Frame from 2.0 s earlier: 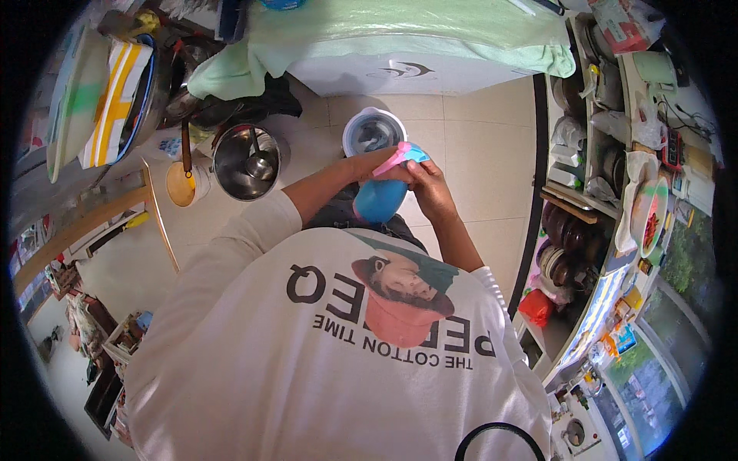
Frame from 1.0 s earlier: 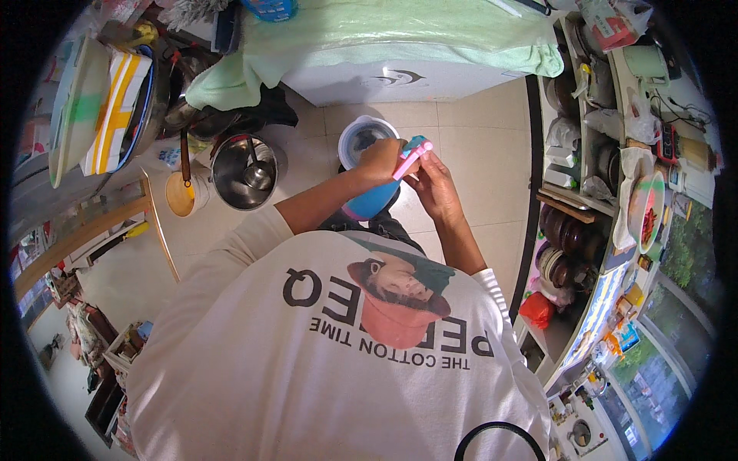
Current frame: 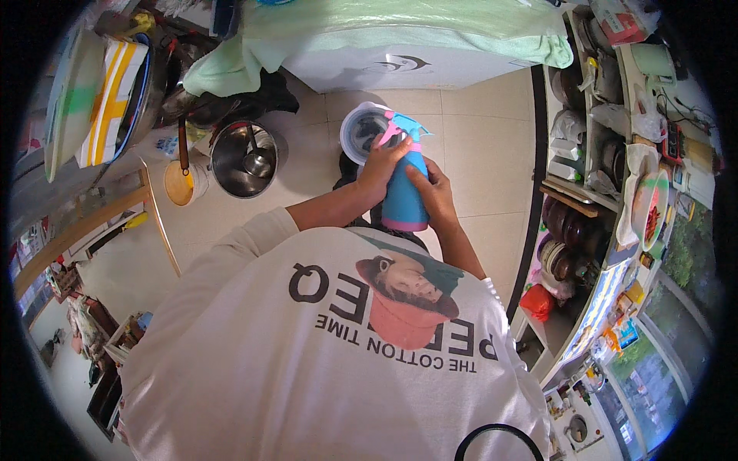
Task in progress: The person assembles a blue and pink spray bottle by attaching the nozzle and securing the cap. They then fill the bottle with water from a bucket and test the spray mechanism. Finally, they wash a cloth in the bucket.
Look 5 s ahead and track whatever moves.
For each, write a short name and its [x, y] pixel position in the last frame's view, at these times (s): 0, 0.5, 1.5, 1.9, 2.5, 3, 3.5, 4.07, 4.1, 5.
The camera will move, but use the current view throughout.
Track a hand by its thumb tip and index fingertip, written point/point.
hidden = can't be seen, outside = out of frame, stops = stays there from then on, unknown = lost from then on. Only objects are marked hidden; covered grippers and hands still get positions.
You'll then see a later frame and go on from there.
blue and pink spray bottle: [406, 181] [393, 197] [367, 196] [367, 192] [368, 192] [369, 191] [372, 188] [373, 174] [372, 173] [351, 162]
small pink nozzle cap: [389, 114] [385, 137] [378, 138] [375, 138] [373, 139] [373, 137] [384, 131] [431, 130] [430, 129] [428, 162]
left hand: [408, 138]/[407, 137] [408, 166]/[397, 158] [377, 166]/[379, 169] [379, 163]/[381, 161] [380, 164]/[380, 161] [381, 165]/[375, 149] [388, 162]/[384, 142] [411, 147]/[413, 147] [411, 148]/[411, 148] [399, 170]/[400, 162]
right hand: [408, 168]/[411, 158] [383, 186]/[408, 169] [354, 207]/[382, 171] [355, 208]/[384, 166] [357, 208]/[384, 164] [356, 207]/[386, 162] [358, 204]/[389, 160] [434, 130]/[427, 134] [432, 129]/[425, 135] [424, 169]/[424, 179]

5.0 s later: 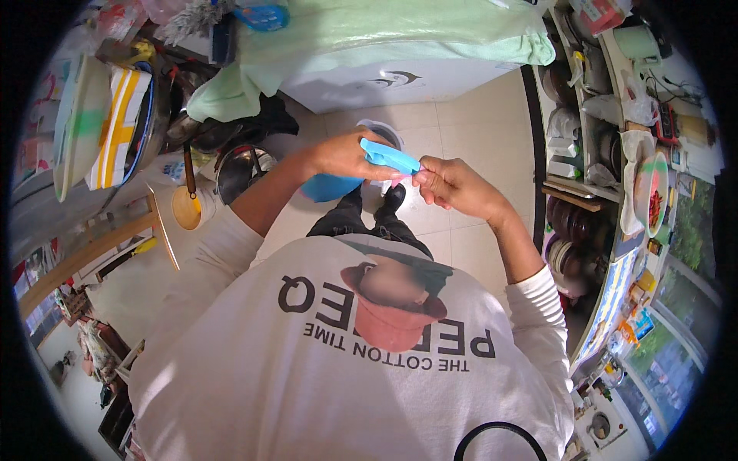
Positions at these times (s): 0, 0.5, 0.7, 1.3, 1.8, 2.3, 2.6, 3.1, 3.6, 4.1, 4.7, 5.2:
blue and pink spray bottle: [348, 175] [341, 184] [341, 178] [338, 181] [333, 180] [333, 177] [331, 176] [332, 176] [337, 179] [335, 180] [334, 181] [331, 187]
small pink nozzle cap: [421, 169] [414, 164] [414, 163] [412, 164] [402, 164] [405, 160] [401, 158] [400, 158] [407, 159] [405, 160] [403, 158] [394, 157]
left hand: [393, 179]/[394, 172] [390, 169]/[384, 176] [393, 170]/[387, 172] [388, 173]/[381, 174] [384, 175]/[379, 176] [380, 169]/[381, 167] [376, 167]/[372, 167] [380, 171]/[379, 168] [380, 169]/[381, 166] [381, 172]/[380, 168] [381, 172]/[379, 171] [375, 177]/[386, 170]
right hand: [417, 176]/[419, 186] [407, 173]/[422, 167] [411, 167]/[413, 178] [405, 177]/[407, 170] [399, 171]/[397, 167] [396, 165]/[402, 155] [400, 161]/[397, 160] [401, 159]/[395, 160] [398, 164]/[403, 156] [400, 162]/[399, 158] [398, 164]/[398, 153] [388, 164]/[390, 150]

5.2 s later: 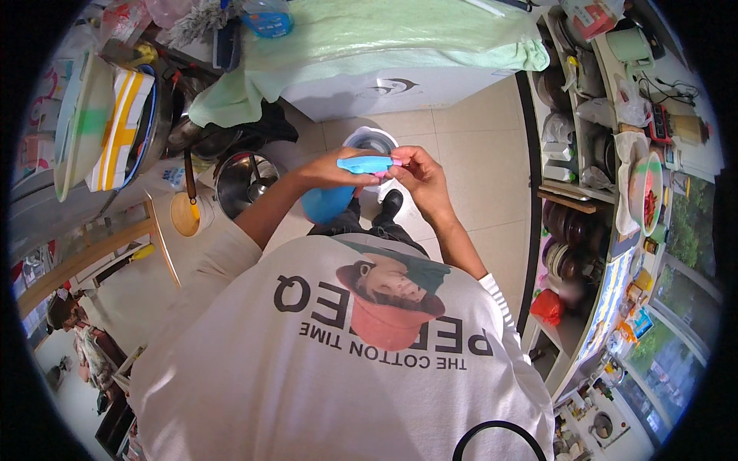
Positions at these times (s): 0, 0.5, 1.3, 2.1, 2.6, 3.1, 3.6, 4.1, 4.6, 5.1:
small pink nozzle cap: [395, 163] [375, 166] [367, 165] [386, 162] [396, 167] stops
left hand: [378, 182]/[388, 175] [368, 188]/[373, 176] [362, 189]/[357, 183] [373, 188]/[378, 181] [379, 195]/[388, 183] stops
right hand: [390, 169]/[392, 155] [396, 183]/[400, 168] [410, 187]/[412, 178] [396, 171]/[393, 166] [398, 166]/[396, 163] [401, 162]/[396, 163] [396, 167]/[393, 163] stops

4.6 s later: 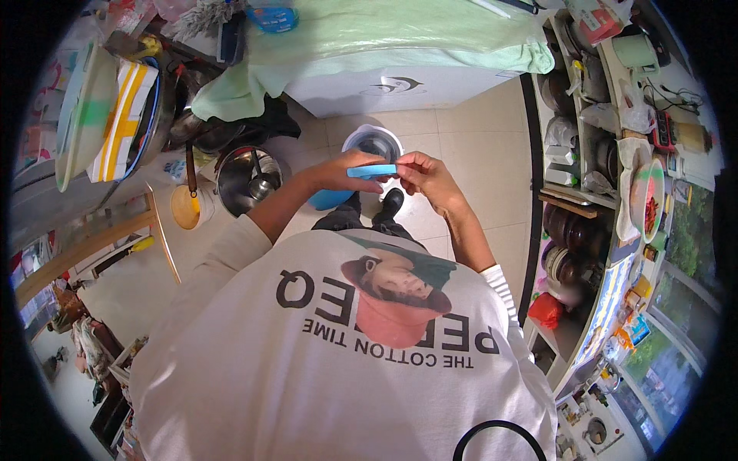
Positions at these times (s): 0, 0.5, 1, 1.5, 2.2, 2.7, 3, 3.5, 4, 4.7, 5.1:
blue and pink spray bottle: [340, 189] [337, 186] [339, 185] [336, 185] [351, 161] [372, 159] [378, 159] [375, 162] [334, 178] stops
small pink nozzle cap: [399, 169] [397, 166] [401, 160] [394, 156] hidden hidden hidden hidden hidden [419, 186] [419, 182]
left hand: [380, 195]/[389, 178] [376, 192]/[385, 177] [369, 178]/[380, 169] [355, 167]/[366, 170] [374, 138]/[381, 133] [370, 106]/[390, 117] [369, 102]/[391, 112] [382, 116]/[392, 125] [366, 166]/[363, 158] [371, 164]/[364, 159] [372, 164]/[365, 159]
right hand: [400, 165]/[397, 169] [396, 165]/[394, 164] [408, 158]/[400, 155] [400, 155]/[391, 150] [426, 174]/[421, 169] [416, 184]/[410, 179] [416, 182]/[407, 183] [418, 179]/[410, 180] [417, 185]/[410, 186] [430, 173]/[412, 173] [429, 172]/[413, 172]

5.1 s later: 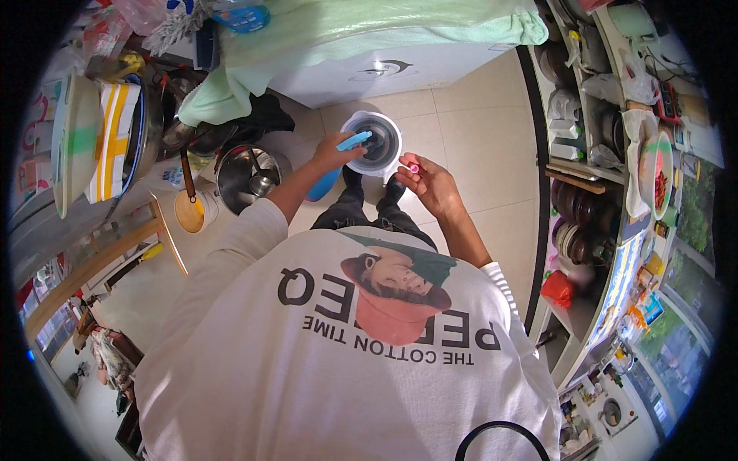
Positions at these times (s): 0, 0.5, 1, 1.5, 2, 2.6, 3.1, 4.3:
blue and pink spray bottle: [330, 171] [333, 169] [355, 160] [376, 154] [388, 142] [404, 143] [406, 137] [371, 184]
left hand: [364, 152]/[357, 148] [367, 150]/[365, 142] [379, 136]/[388, 127] [369, 95]/[388, 93] [339, 68]/[385, 72] [365, 78]/[417, 70] [399, 106]/[407, 97] [410, 176]/[413, 189]
right hand: [422, 157]/[406, 158] [417, 160]/[404, 158] [418, 146]/[407, 143] [424, 151]/[405, 165] [452, 158]/[406, 150] [459, 159]/[411, 149] [455, 146]/[400, 144] [434, 153]/[433, 131]

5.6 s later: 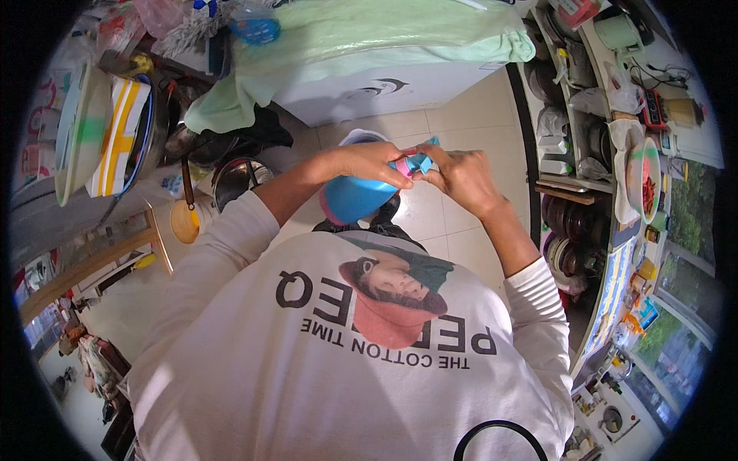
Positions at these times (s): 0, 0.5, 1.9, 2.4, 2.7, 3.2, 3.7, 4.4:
blue and pink spray bottle: [368, 189] [355, 188] [362, 190] [363, 189] [358, 184] [343, 162] [342, 157] [352, 155]
left hand: [406, 187]/[403, 183] [385, 188]/[376, 175] [394, 189]/[389, 180] [396, 187]/[395, 169] [394, 179]/[390, 160] [386, 164]/[377, 149] [383, 161]/[377, 141] [385, 152]/[378, 142]
right hand: [419, 176]/[423, 150] [384, 163]/[412, 166] [391, 151]/[413, 165] [395, 152]/[406, 165] [395, 150]/[407, 158] [403, 124]/[394, 159] [386, 134]/[391, 158] [412, 143]/[422, 144]

